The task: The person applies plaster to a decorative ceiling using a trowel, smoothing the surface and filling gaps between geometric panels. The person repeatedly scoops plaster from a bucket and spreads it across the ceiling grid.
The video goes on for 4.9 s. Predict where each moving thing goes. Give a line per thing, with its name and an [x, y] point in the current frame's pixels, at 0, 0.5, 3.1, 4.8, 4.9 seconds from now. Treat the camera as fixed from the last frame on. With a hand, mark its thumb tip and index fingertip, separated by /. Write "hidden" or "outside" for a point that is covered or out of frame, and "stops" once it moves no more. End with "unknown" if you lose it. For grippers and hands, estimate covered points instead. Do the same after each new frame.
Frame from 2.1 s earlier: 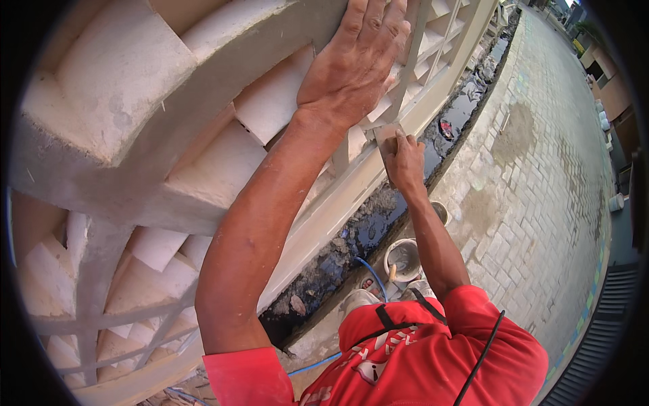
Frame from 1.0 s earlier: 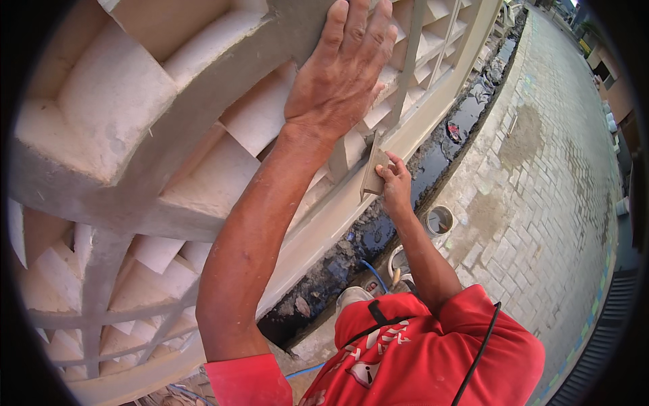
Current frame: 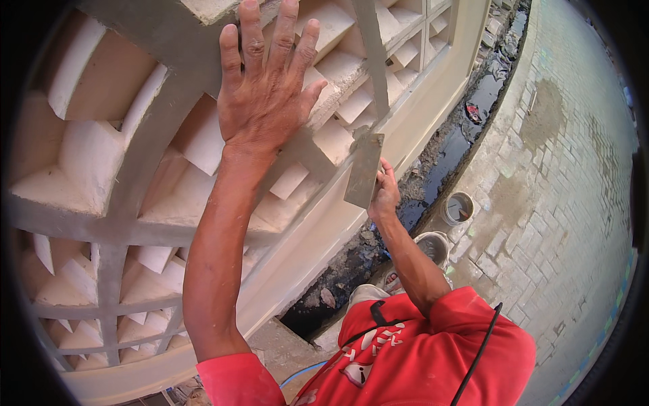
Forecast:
rectangular plastering trowel with wooden handle: [364, 171] [358, 172] [462, 214] [381, 156] [382, 153]
left hand: [320, 86]/[317, 25] [317, 89]/[309, 35] [319, 80]/[323, 25] [323, 70]/[307, 20] [322, 70]/[307, 20]
right hand: [377, 173]/[376, 158] [370, 174]/[371, 160] [471, 214]/[460, 207] [385, 155]/[386, 137] [387, 150]/[388, 133]

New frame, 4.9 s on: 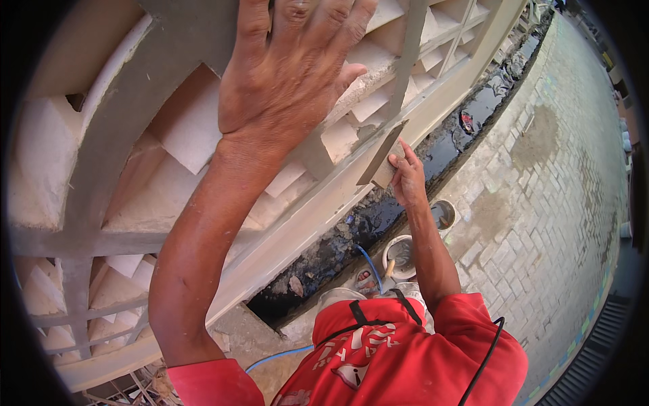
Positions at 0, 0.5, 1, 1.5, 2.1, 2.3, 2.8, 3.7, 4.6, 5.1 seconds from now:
rectangular plastering trowel with wooden handle: [383, 156] [339, 198] [365, 155] [351, 189] [346, 216] [368, 214] [422, 243] [442, 218] [447, 236] [411, 263]
left hand: [355, 60]/outside [350, 68]/outside [337, 67]/outside [339, 67]/outside [343, 66]/[350, 2] [345, 72]/[351, 5] [357, 60]/outside [376, 237]/[361, 216] [384, 250]/[368, 238] [382, 262]/[370, 263]
right hand: [390, 155]/[392, 136] [343, 194]/[345, 170] [375, 147]/[375, 130] [358, 190]/[360, 167] [358, 217]/[345, 196] [380, 213]/[363, 199] [428, 241]/[419, 239] [449, 210]/[450, 215] [454, 232]/[450, 233] [412, 260]/[413, 256]

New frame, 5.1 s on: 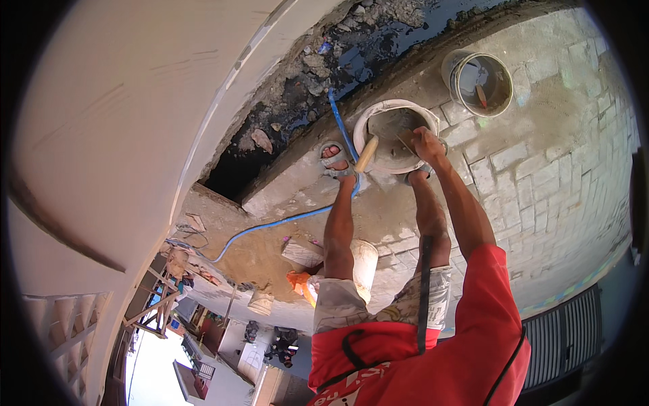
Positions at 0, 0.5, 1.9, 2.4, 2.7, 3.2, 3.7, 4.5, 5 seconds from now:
rectangular plastering trowel with wooden handle: [411, 143] [412, 149] [356, 310] hidden hidden [43, 304] hidden [53, 304] hidden
left hand: [335, 165]/[319, 154] [344, 166]/[332, 159] unknown
right hand: [414, 140]/[417, 131] [413, 145]/[416, 138] [397, 393]/[372, 199] unknown

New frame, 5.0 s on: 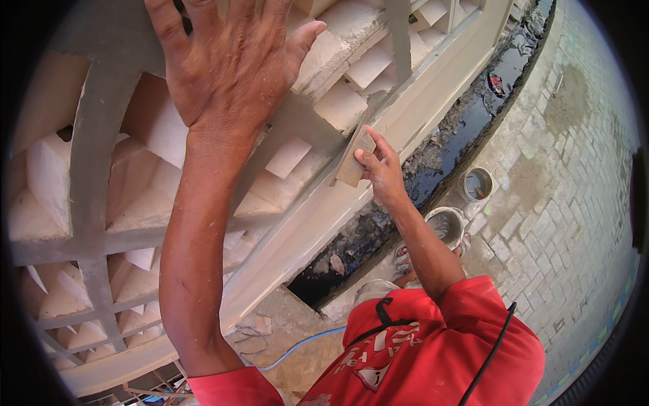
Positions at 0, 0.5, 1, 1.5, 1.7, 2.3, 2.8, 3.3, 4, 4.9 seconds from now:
rectangular plastering trowel with wooden handle: [352, 154] [373, 160] [362, 154] [333, 207] [372, 165] [332, 181] [387, 142] [338, 191] [357, 200] [372, 163]
right hand: [357, 151]/[362, 131] [381, 164]/[382, 140] [369, 152]/[373, 131] [340, 202]/[343, 177] [377, 164]/[380, 143] [337, 181]/[338, 160] [394, 143]/[391, 122] [347, 186]/[350, 160] [365, 195]/[360, 169] [386, 152]/[376, 141]

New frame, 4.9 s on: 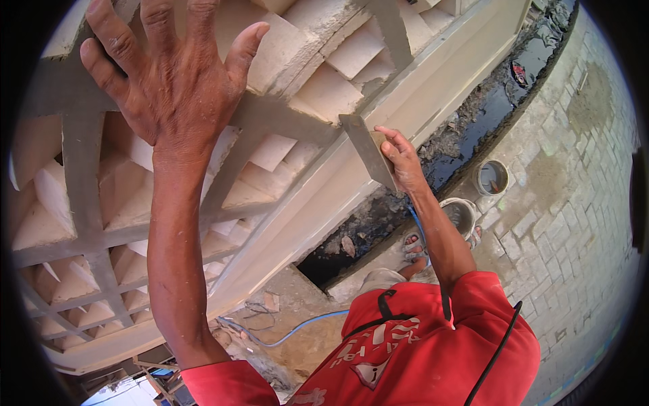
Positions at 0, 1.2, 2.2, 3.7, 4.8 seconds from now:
rectangular plastering trowel with wooden handle: [370, 153] [375, 151] [421, 142] [332, 154] [352, 133]
left hand: [225, 22]/outside [240, 21]/outside [252, 18]/outside [228, 18]/outside [271, 28]/outside
right hand: [384, 143]/[376, 130] [387, 145]/[374, 140] [432, 145]/[419, 127] [338, 155]/[344, 132] [359, 128]/[365, 109]

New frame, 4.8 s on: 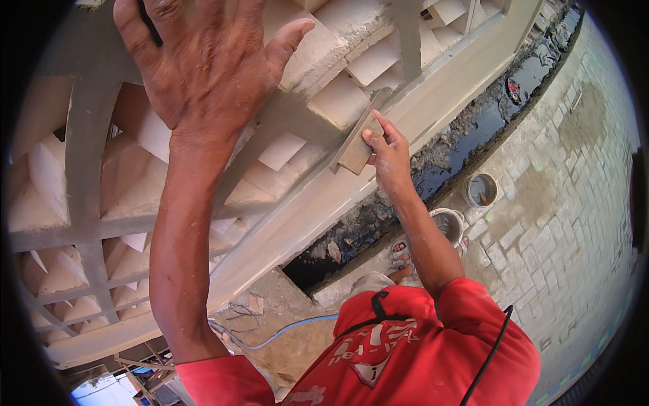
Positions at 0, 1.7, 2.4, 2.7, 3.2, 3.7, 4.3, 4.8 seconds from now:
rectangular plastering trowel with wooden handle: [356, 139] [410, 127] [404, 132] [393, 138] [379, 160] [405, 140] [419, 128] [413, 110]
left hand: [305, 28]/outside [293, 13]/outside [309, 13]/outside [288, 15]/outside unknown
right hand: [364, 135]/[369, 117] [420, 116]/[415, 107] [411, 122]/[404, 114] [405, 129]/[400, 120] [390, 149]/[383, 138] [414, 143]/[412, 117] [433, 136]/[420, 105] [436, 117]/[416, 103]

